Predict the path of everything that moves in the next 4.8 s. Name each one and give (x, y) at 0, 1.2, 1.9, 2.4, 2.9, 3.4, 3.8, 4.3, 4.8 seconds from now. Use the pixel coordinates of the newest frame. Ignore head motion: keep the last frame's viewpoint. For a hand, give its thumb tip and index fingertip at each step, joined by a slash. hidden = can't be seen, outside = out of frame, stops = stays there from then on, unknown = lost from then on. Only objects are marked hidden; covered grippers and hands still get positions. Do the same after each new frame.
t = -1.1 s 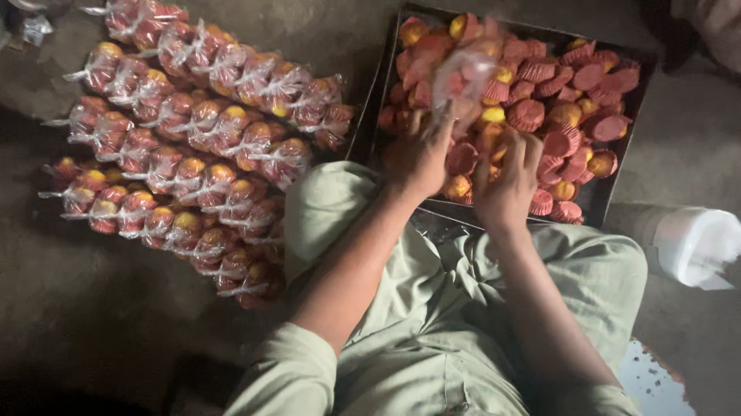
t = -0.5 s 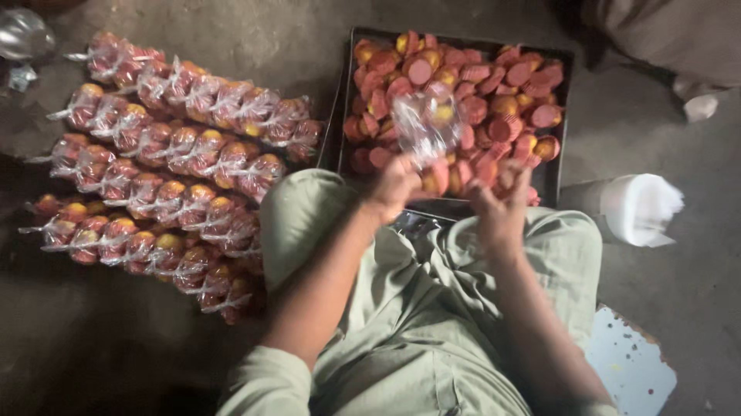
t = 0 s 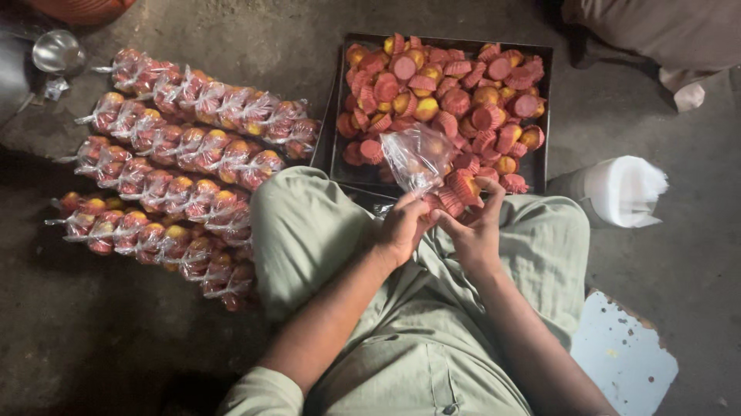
clear plastic bag: (417, 158) (438, 193) (350, 110) (362, 114) (412, 160) (444, 175) (509, 254) (479, 263) (446, 274)
stack of cupcakes in red liners: (459, 192) (437, 191) hidden hidden hidden hidden hidden hidden hidden
stack of cupcakes in red liners: hidden hidden (446, 125) (455, 93) (428, 157) hidden hidden hidden hidden
left hand: (428, 200)/(440, 180) (433, 177)/(451, 158) (332, 122)/(340, 93) (342, 122)/(351, 95) (400, 166)/(419, 130) (494, 199)/(521, 188) (590, 323)/(591, 321) (520, 280)/(540, 268) (431, 284)/(432, 262)
right hand: (438, 211)/(473, 182) (452, 206)/(444, 204) (443, 155)/(434, 136) (452, 113)/(459, 78) (426, 186)/(425, 154) (489, 231)/(487, 223) (543, 269)/(567, 285) (555, 319)/(557, 304) (465, 288)/(457, 271)

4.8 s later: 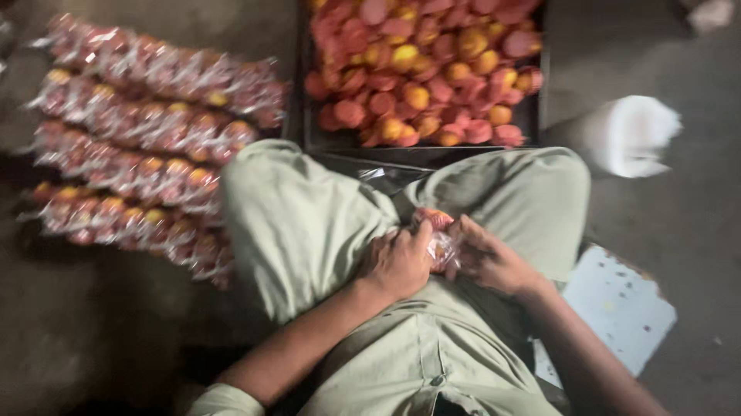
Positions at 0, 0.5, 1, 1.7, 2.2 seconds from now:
clear plastic bag: (438, 239) (455, 191) (521, 211) (482, 211) (260, 245)
left hand: (422, 251)/(422, 228) (443, 216)/(458, 219) (540, 251)/(563, 208) (512, 253)/(534, 246) (221, 259)/(229, 241)
right hand: (458, 252)/(449, 236) (473, 236)/(479, 198) (559, 239)/(577, 230) (541, 267)/(519, 244) (399, 209)/(390, 189)

